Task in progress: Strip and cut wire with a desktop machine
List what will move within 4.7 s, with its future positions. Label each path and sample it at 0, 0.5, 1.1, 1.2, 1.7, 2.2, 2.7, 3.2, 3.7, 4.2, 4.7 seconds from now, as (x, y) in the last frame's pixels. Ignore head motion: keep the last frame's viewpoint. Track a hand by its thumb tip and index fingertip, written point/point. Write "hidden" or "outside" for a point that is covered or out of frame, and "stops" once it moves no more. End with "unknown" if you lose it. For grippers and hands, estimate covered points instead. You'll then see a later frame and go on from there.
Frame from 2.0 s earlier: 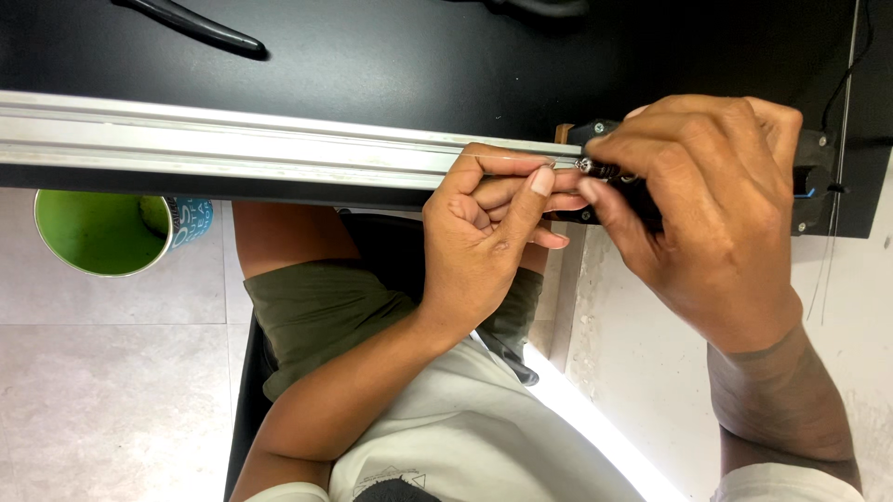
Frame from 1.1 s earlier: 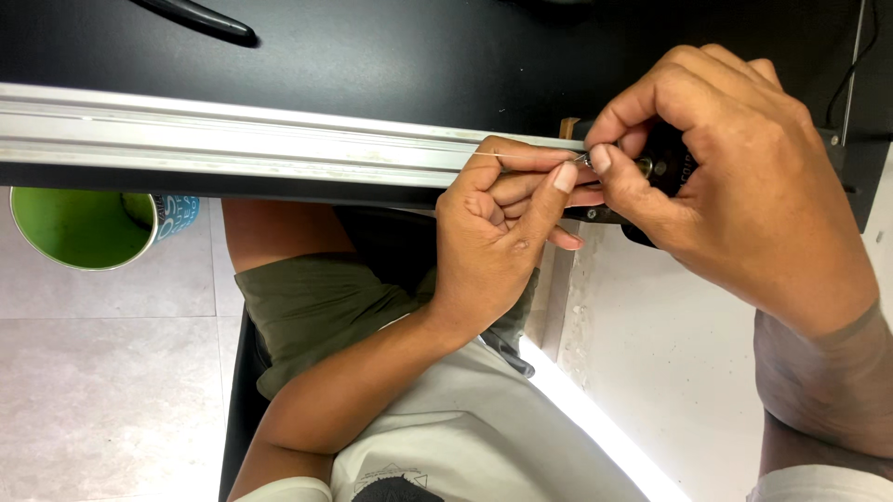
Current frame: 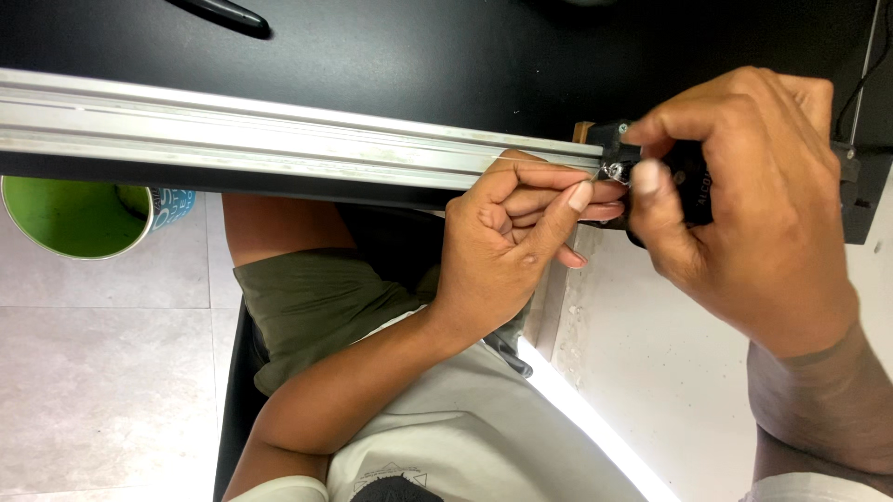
thin silver wire: (558, 167) (561, 166) (604, 181) (606, 201) (542, 269) (519, 353) (526, 265) (524, 242) (512, 239) (498, 233) (481, 222)
left hand: (583, 195)/(583, 184) (584, 191)/(580, 183) (608, 194)/(603, 201) (598, 216)/(595, 224) (521, 327)/(526, 329) (497, 399)/(504, 406) (478, 414)/(483, 401) (469, 401)/(477, 385) (454, 406)/(460, 404) (436, 400)/(438, 414) (420, 400)/(428, 407)
right hand: (628, 157)/(635, 146) (601, 162)/(621, 169) (779, 310)/(789, 258) (791, 315)/(803, 261) (859, 273)/(852, 180) unknown

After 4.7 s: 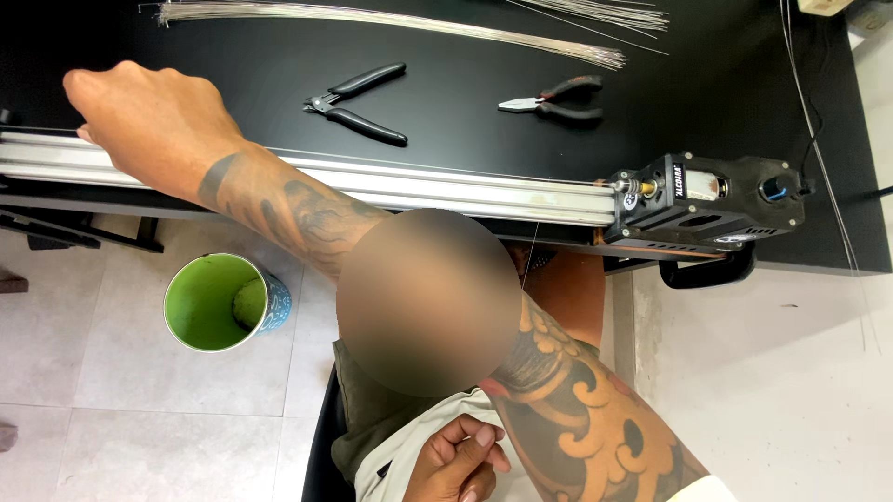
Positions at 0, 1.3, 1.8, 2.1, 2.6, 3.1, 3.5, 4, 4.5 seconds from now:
thin silver wire: (527, 268) hidden hidden hidden (427, 365) (417, 368) (409, 369) (395, 366) (374, 371)
left hand: (488, 433)/(495, 442) (445, 435)/(452, 446) (432, 439)/(441, 448) (423, 440)/(433, 450) (411, 443)/(422, 451) (398, 444)/(407, 453) (386, 445)/(397, 455) (369, 445)/(379, 455) (350, 448)/(359, 458)
right hand: (91, 130)/(106, 118) (56, 126)/(78, 117) (48, 124)/(71, 117) (44, 123)/(67, 119) (33, 118)/(63, 119) (24, 119)/(56, 120) (14, 119)/(49, 119) (6, 120)/(35, 117) (8, 120)/(38, 119)

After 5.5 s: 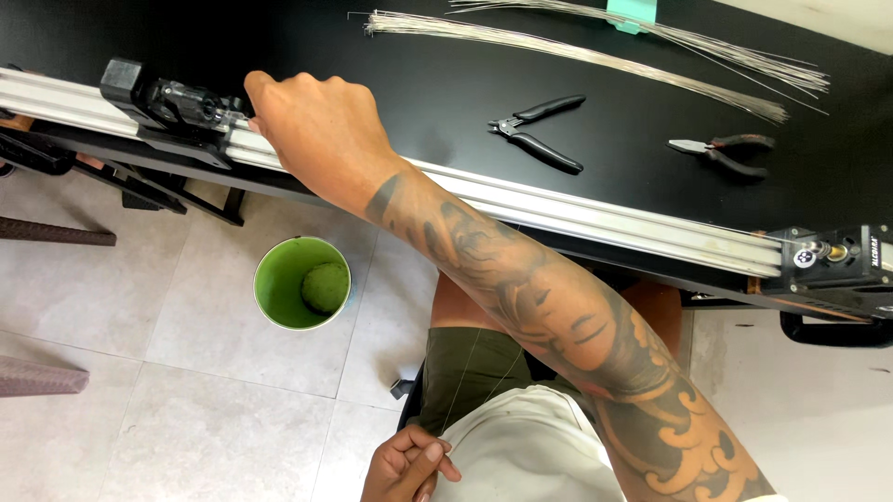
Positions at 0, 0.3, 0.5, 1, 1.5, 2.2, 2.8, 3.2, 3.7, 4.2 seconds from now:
thin silver wire: (462, 376) (454, 377) (447, 374) (435, 368) (429, 353) (425, 309) hidden hidden hidden hidden
left hand: (440, 446)/(444, 455) (431, 444)/(436, 453) (424, 441)/(431, 449) (410, 437)/(416, 447) (398, 435)/(403, 446) (375, 432)/(382, 441) (361, 427)/(368, 435) (354, 422)/(360, 432) (346, 419)/(353, 427) (342, 416)/(349, 425)
right hand: (263, 120)/(283, 114) (264, 121)/(286, 114) (263, 121)/(287, 113) (266, 123)/(292, 117) (267, 124)/(292, 118) (269, 124)/(291, 121) (275, 116)/(291, 125) (276, 118)/(293, 126) (278, 120)/(294, 127) (303, 99)/(317, 88)

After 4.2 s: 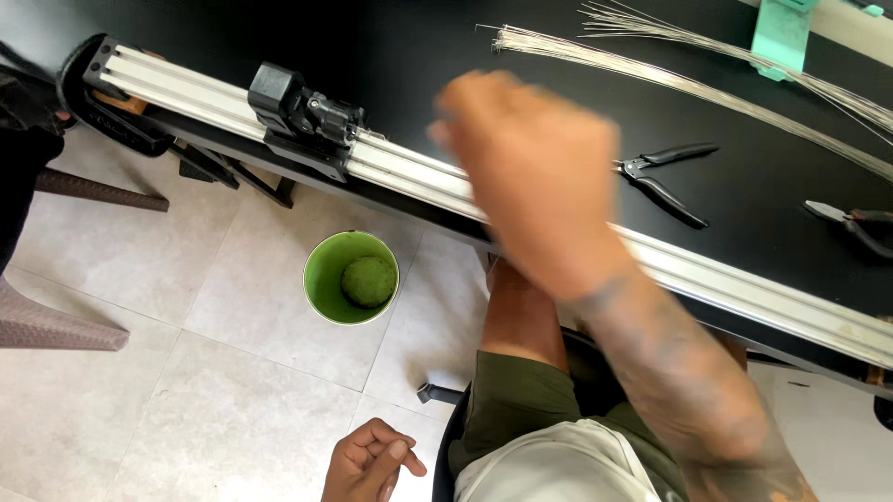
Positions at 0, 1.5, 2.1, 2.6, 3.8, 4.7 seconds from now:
thin silver wire: hidden hidden hidden hidden (406, 268) (392, 244)
left hand: (405, 442)/(410, 451) (392, 428)/(398, 438) (381, 412)/(386, 423) (369, 400)/(378, 408) (350, 364)/(357, 372) (355, 318)/(362, 327)
right hand: (450, 132)/(476, 127) (538, 194)/(545, 201) (512, 183)/(520, 192) (495, 176)/(505, 185) (445, 161)/(457, 167) (438, 156)/(448, 160)

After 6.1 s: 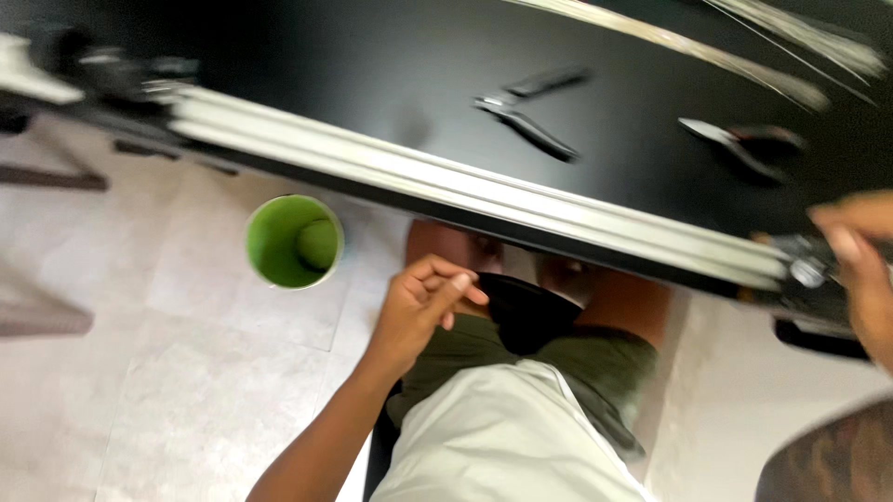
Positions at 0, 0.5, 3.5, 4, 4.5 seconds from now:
black wire cutters: (530, 110) (522, 121) (783, 308) (847, 371) (853, 309)
thin silver wire: hidden (478, 191) hidden hidden (465, 101)
left hand: (471, 284)/(475, 288) (467, 201)/(472, 183) unknown

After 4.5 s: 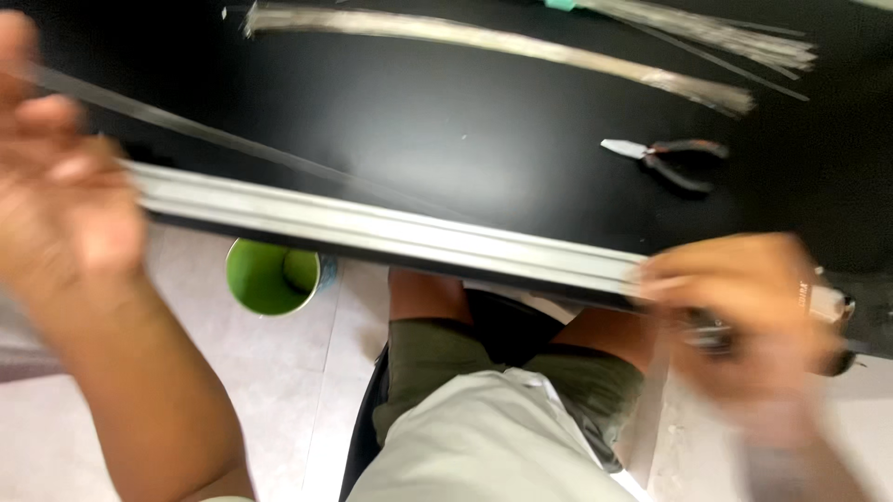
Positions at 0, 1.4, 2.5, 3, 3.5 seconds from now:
black wire cutters: (709, 332) (736, 355) (707, 323) (653, 401) (385, 319)
thin silver wire: (293, 160) (637, 252) (719, 284) (703, 287) hidden
left hand: (7, 61)/outside (602, 216)/(606, 206) (644, 273)/(717, 280) (611, 297)/(687, 300) (465, 398)/(481, 387)
right hand: (660, 279)/(646, 288) (726, 377)/(670, 364) (711, 307)/(688, 308) (675, 399)/(625, 397) (387, 330)/(361, 289)

